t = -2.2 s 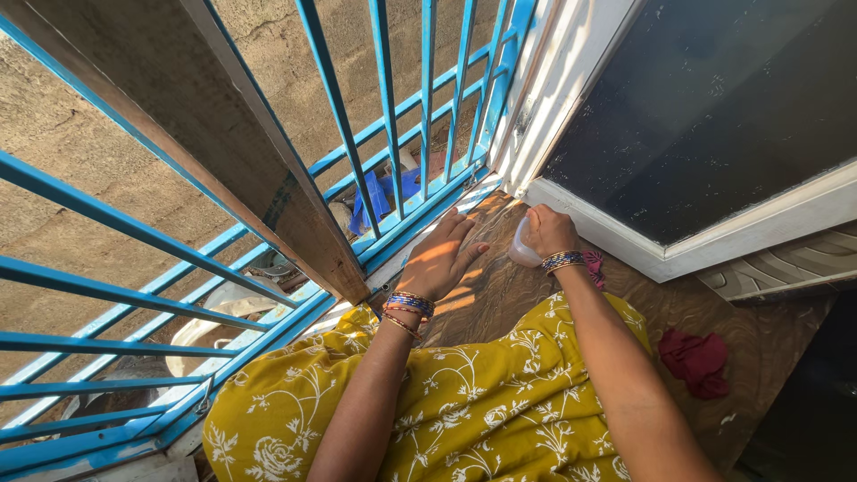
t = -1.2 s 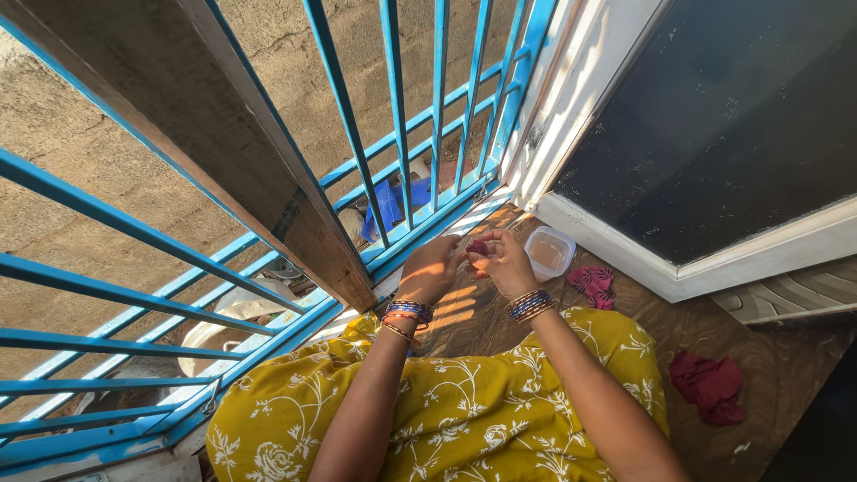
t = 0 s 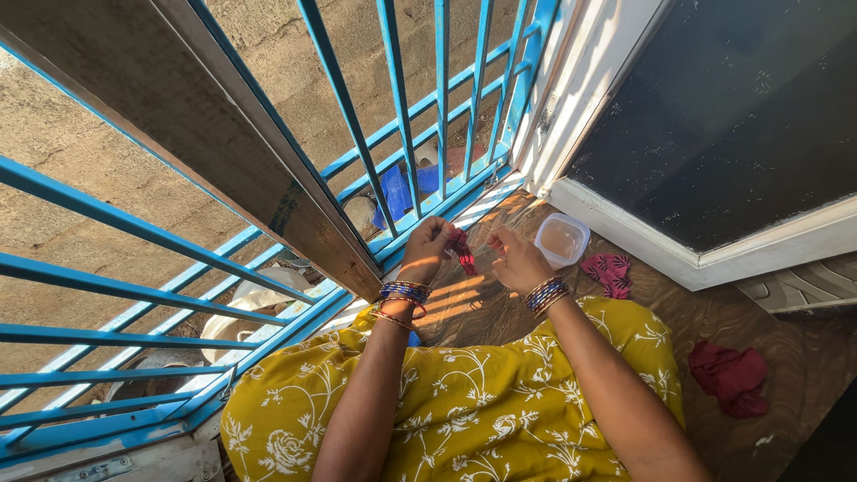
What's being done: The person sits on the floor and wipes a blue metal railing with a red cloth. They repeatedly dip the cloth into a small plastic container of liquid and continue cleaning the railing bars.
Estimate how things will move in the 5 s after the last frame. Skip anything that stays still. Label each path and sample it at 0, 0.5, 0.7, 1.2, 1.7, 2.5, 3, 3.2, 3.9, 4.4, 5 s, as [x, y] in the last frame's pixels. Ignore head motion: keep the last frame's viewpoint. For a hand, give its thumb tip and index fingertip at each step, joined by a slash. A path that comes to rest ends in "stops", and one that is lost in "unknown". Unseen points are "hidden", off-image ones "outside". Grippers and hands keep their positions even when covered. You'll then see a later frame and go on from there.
small red cloth: [462, 249] [477, 250] [474, 252] [477, 239] [470, 279] [443, 158] [437, 178] [440, 182] [437, 179] [441, 196] [441, 182]
left hand: [451, 227]/[453, 235] [457, 231]/[455, 236] [471, 239]/[462, 233] [460, 232]/[451, 223] [421, 214]/[421, 216] [437, 204]/[400, 166] [430, 208]/[420, 172] [433, 204]/[420, 170] [433, 209]/[426, 177] stops
right hand: [496, 262]/[493, 241] [489, 251]/[483, 234] [484, 247]/[482, 231] [481, 241]/[487, 231] [459, 256]/[461, 260] [442, 161]/[453, 141] [437, 184]/[445, 173] [433, 181]/[443, 177] [444, 175]/[449, 163] [439, 194]/[451, 192] [436, 185]/[447, 179]

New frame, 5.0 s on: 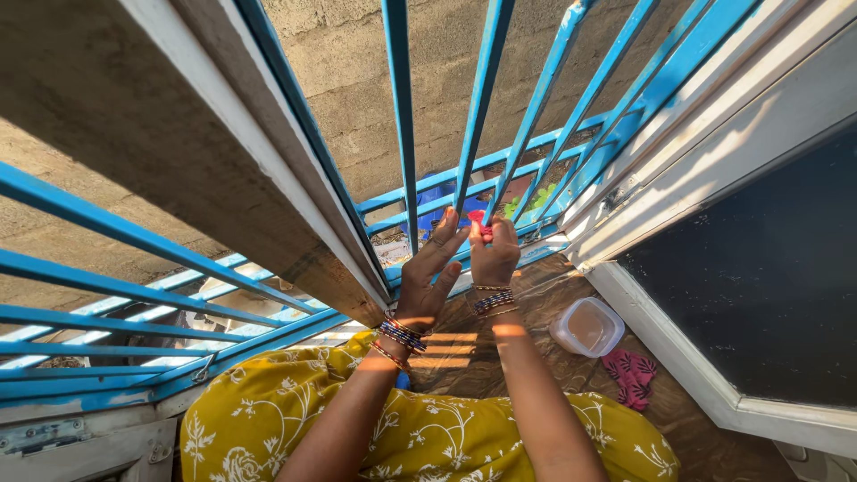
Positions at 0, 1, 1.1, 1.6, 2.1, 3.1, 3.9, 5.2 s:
small red cloth: [479, 224] [546, 180] [545, 181] [534, 197] [510, 232] [517, 210] [528, 190] [517, 192]
left hand: [460, 264]/[465, 229] [513, 248]/[520, 198] [507, 251]/[513, 204] [505, 260]/[509, 226] [501, 257]/[500, 246] [500, 267]/[497, 258] stops
right hand: [474, 226]/[486, 223] [539, 185]/[554, 176] [533, 183]/[548, 174] [521, 199]/[536, 189] [501, 228]/[515, 223] [534, 200]/[519, 197] [522, 189]/[521, 187] [520, 188]/[521, 186]

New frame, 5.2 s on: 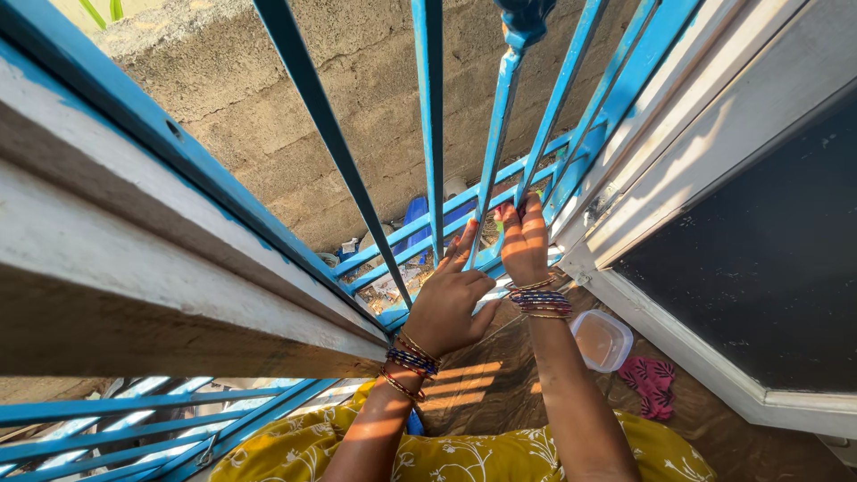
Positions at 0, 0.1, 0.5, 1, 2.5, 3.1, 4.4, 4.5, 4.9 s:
small red cloth: [502, 213] [502, 211] [504, 211] [497, 239] [525, 213] [513, 220] [519, 271] [525, 278] [496, 234]
left hand: [496, 302]/[492, 291] [497, 301]/[493, 287] [494, 298]/[491, 284] [494, 298]/[488, 289] [507, 305]/[487, 240] [510, 315]/[483, 239] [502, 340]/[486, 259] [495, 349]/[484, 268] [477, 349]/[462, 273]
right hand: [504, 210]/[505, 206] [501, 218]/[503, 213] [507, 208]/[502, 209] [496, 237]/[504, 230] [518, 220]/[522, 216] [506, 221]/[512, 213] [515, 271]/[509, 264] [517, 276]/[515, 265] [499, 228]/[498, 213]

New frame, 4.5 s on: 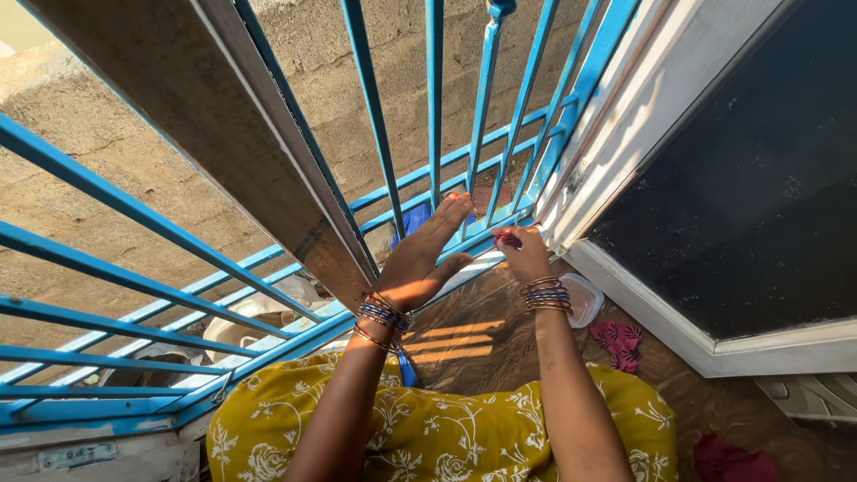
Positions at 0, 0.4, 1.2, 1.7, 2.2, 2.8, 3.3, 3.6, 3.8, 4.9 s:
small red cloth: [508, 240] [481, 193] [468, 234] [465, 203] [472, 203] [474, 213] [482, 226] [462, 190] [461, 200] [482, 208]
left hand: [475, 262]/[468, 202] [460, 265]/[450, 210] [455, 259]/[454, 209] [451, 255]/[454, 212] [455, 256]/[459, 222] [440, 237]/[465, 225] [431, 229]/[461, 221] [418, 225]/[455, 218] [403, 225]/[442, 211] [435, 222]/[458, 226]
right hand: [501, 238]/[499, 229] [484, 187]/[484, 175] [472, 226]/[469, 218] [469, 208]/[477, 196] [474, 205]/[479, 197] [474, 214]/[484, 204] [475, 226]/[490, 214] [465, 205]/[466, 197] [460, 219]/[457, 209] [485, 202]/[487, 192]

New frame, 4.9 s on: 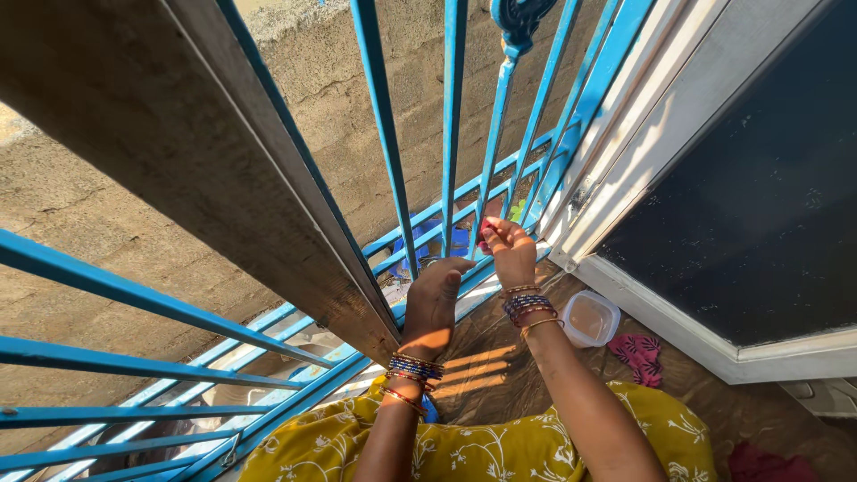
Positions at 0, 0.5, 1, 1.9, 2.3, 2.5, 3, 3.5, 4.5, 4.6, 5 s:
small red cloth: [486, 237] [473, 225] [474, 222] [496, 259] [482, 246] [476, 249] [482, 285] [447, 258] [451, 252] [452, 267] [456, 272]
left hand: [452, 269]/[472, 266] [455, 271]/[471, 273] [446, 266]/[465, 264] [445, 271]/[461, 267] [440, 261]/[459, 261] [442, 256]/[458, 258] [444, 263]/[461, 263] [434, 264]/[443, 237] [407, 274]/[437, 228] [405, 275]/[437, 229] [383, 287]/[438, 234]
right hand: [489, 231]/[489, 221] [473, 225]/[470, 223] [461, 234]/[467, 231] [485, 263]/[490, 251] [475, 250]/[488, 241] [470, 253]/[483, 251] [478, 289]/[487, 280] [443, 265]/[455, 253] [457, 253]/[451, 239] [454, 263]/[449, 249] [454, 281]/[457, 263]

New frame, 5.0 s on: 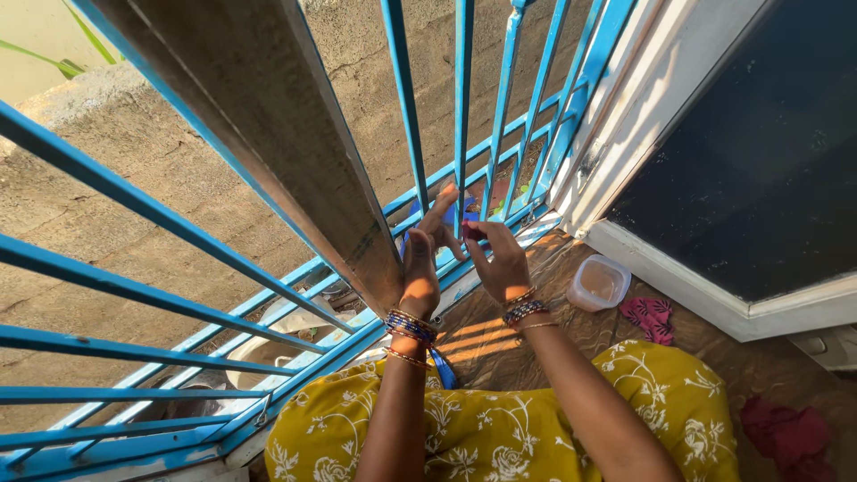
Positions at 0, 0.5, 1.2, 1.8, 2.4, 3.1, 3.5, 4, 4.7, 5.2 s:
small red cloth: [471, 232] hidden hidden [466, 217] [453, 234] [458, 265] hidden hidden hidden hidden
left hand: [405, 236]/[454, 191] [401, 245]/[452, 197] [411, 240]/[453, 197] [426, 231]/[455, 192] [429, 231]/[454, 192] [418, 224]/[436, 197] [412, 225]/[403, 189] [406, 242]/[413, 196] [389, 243]/[426, 189] [419, 258]/[423, 202]
right hand: [469, 240]/[472, 223] [454, 256]/[454, 251] [455, 262]/[457, 256] [466, 212]/[461, 203] [463, 233]/[453, 228] [465, 263]/[458, 257] [440, 241]/[437, 227] [439, 240]/[437, 222] [425, 282]/[434, 255] [436, 267]/[428, 260]

